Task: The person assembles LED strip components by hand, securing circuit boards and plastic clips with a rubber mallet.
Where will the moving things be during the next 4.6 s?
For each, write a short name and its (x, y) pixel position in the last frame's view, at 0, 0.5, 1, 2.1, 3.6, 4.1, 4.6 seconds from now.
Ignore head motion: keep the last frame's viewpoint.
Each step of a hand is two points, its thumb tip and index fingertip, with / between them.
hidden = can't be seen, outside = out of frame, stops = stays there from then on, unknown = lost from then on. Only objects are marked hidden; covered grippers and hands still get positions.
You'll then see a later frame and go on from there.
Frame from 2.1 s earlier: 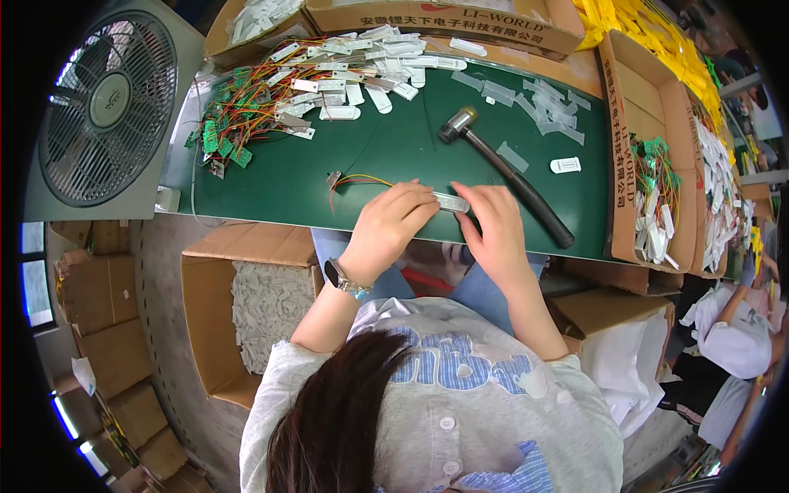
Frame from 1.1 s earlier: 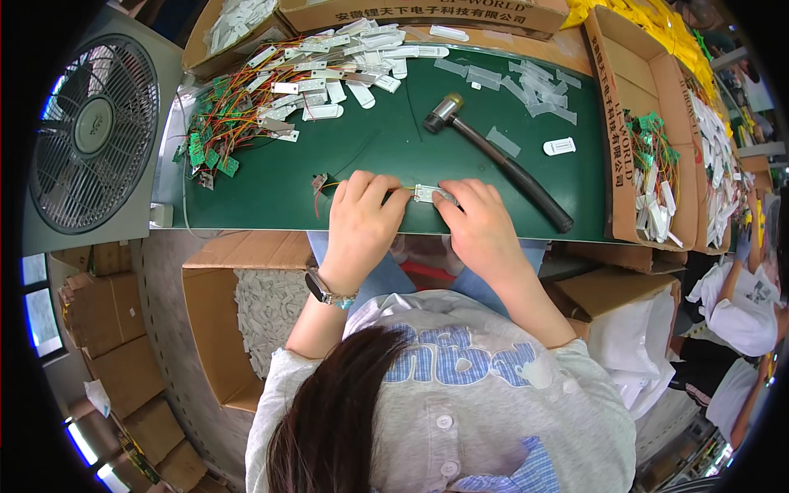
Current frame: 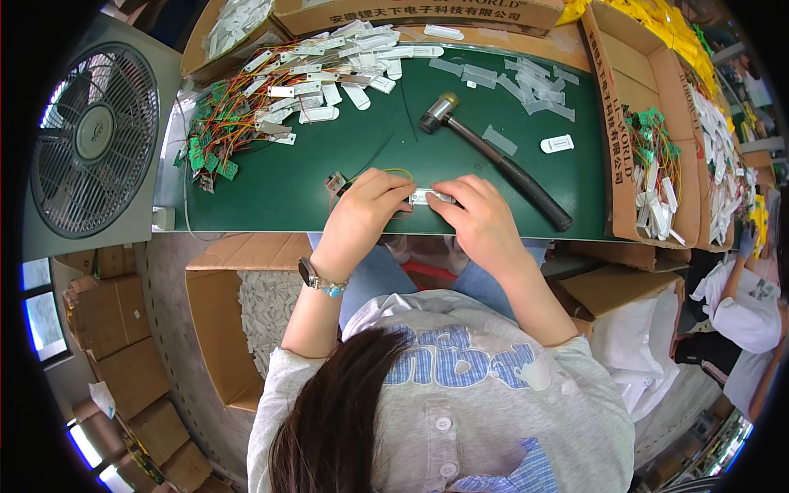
clear plastic cover: hidden hidden (544, 107) (434, 196) (428, 198) stops
left hand: (404, 209)/(411, 186) (411, 209)/(416, 185) (415, 211)/(418, 187) (419, 214)/(416, 184) stops
right hand: (443, 216)/(434, 199) (445, 215)/(435, 198) (561, 122)/(556, 111) (460, 205)/(450, 190) unknown

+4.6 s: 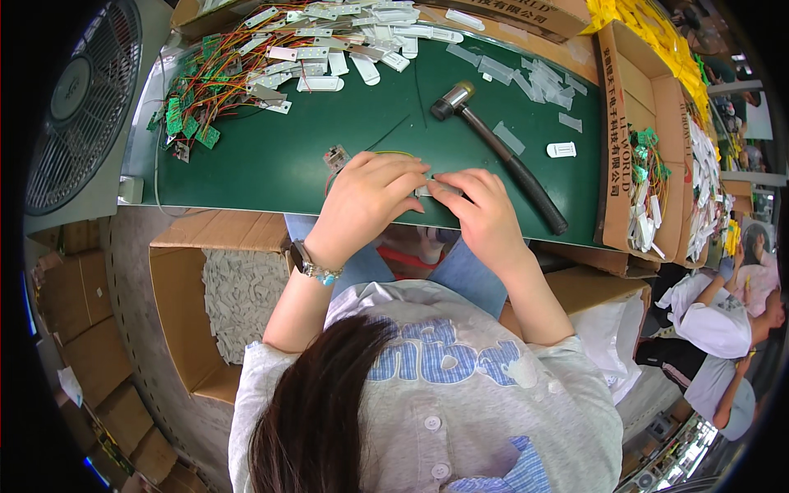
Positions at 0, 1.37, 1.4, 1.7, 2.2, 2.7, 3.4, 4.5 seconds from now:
rubber mallet: (499, 149) (543, 204) (567, 202) (519, 214) (530, 203) (538, 194) (498, 160) (502, 160)
white plastic housing: (427, 189) (439, 187) (440, 188) (440, 187) (439, 187) (441, 188) (440, 187) (645, 212)
wired circuit board with LED strip: (337, 158) (338, 158) (338, 159) (339, 156) (338, 157) (342, 156) (340, 159) (647, 170)
clear plastic cover: (427, 189) (441, 187) (441, 188) (441, 187) (439, 187) (441, 188) (440, 187) (645, 212)
left hand: (418, 206)/(418, 181) (419, 206)/(420, 180) (419, 206)/(420, 179) (419, 205)/(419, 177) (420, 206)/(416, 157) (422, 205)/(407, 161) (413, 216)/(416, 194) (383, 176)/(393, 156)
right hand: (447, 210)/(434, 186) (559, 261)/(568, 242) (563, 263)/(571, 245) (552, 269)/(555, 251) (546, 262)/(551, 242) (546, 252)/(552, 235) (531, 216)/(542, 192) (638, 199)/(645, 188)

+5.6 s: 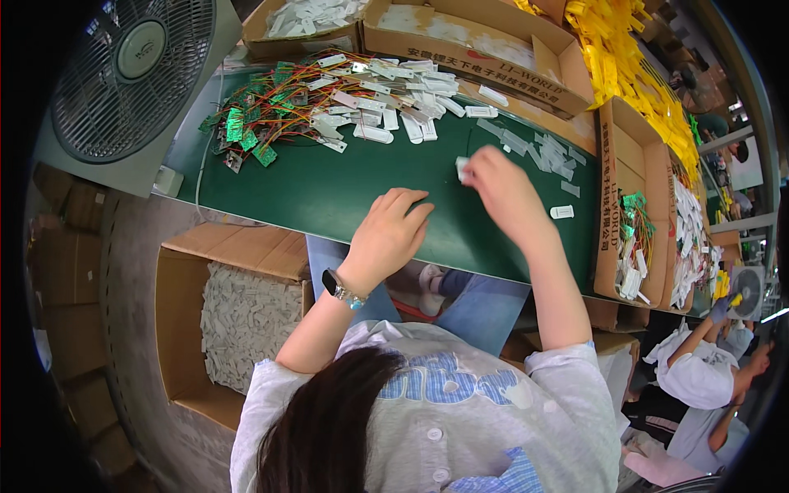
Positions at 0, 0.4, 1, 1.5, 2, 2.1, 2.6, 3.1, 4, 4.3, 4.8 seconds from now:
white plastic housing: (465, 170) (457, 231) (452, 230) (457, 238) stops
wired circuit board with LED strip: hidden hidden (262, 2) (383, 176) (366, 206) (363, 205) (359, 203) (356, 205) (356, 226) (374, 198) (371, 201)
left hand: (423, 222)/(430, 208) (371, 98)/(378, 86) outside (414, 208)/(441, 194) (427, 254)/(451, 238) (421, 250)/(448, 234) (416, 244)/(436, 227) (414, 232)/(429, 222) (424, 243)/(427, 237) (430, 240)/(439, 222) (425, 242)/(434, 225)
right hand: (466, 181)/(469, 173) (473, 259)/(468, 243) (457, 257)/(465, 245) (465, 254)/(471, 234) (468, 256)/(466, 238) (468, 258)/(463, 241) (462, 253)/(455, 235) (464, 258)/(452, 238) (461, 253)/(454, 237) (462, 252)/(452, 238) (458, 252)/(448, 239)

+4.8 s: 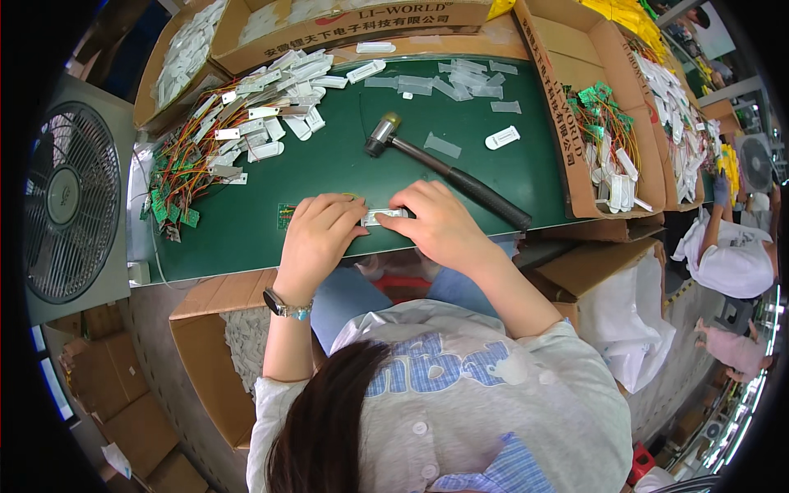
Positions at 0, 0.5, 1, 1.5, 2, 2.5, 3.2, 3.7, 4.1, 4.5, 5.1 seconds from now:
rubber mallet: (444, 170) (444, 170) (444, 170) (444, 170) (444, 170) (444, 170) (459, 168) (476, 231) (490, 212) (435, 182) (415, 161)
white plastic housing: (385, 217) (390, 213) (389, 213) (391, 213) (390, 213) (389, 215) (393, 212) (393, 211) (392, 212) (391, 213) (370, 195)
wired circuit board with LED strip: (287, 217) (293, 221) (294, 223) (295, 222) (295, 223) (296, 222) (296, 221) (295, 220) (296, 219) (299, 221) (349, 186)
clear plastic cover: hidden (479, 90) (450, 137) (424, 189) (391, 208) (386, 214) (394, 212) (394, 211) (392, 212) (391, 213) (370, 195)
left hand: (360, 231)/(359, 211) (368, 228)/(364, 211) (372, 229)/(368, 211) (372, 229)/(367, 202) (372, 230)/(367, 201) (373, 232)/(366, 207) (372, 231)/(370, 216) (374, 230)/(370, 214) (375, 231)/(358, 201) (374, 233)/(354, 199) (342, 233)/(355, 215)
right hand: (397, 228)/(380, 219) (477, 104)/(473, 95) (456, 143)/(448, 129) (442, 206)/(428, 192) (426, 213)/(407, 199) (398, 232)/(383, 218) (492, 232)/(500, 223) (516, 271)/(521, 255) (504, 266)/(512, 252) (479, 236)/(482, 206) (387, 208)/(369, 191)

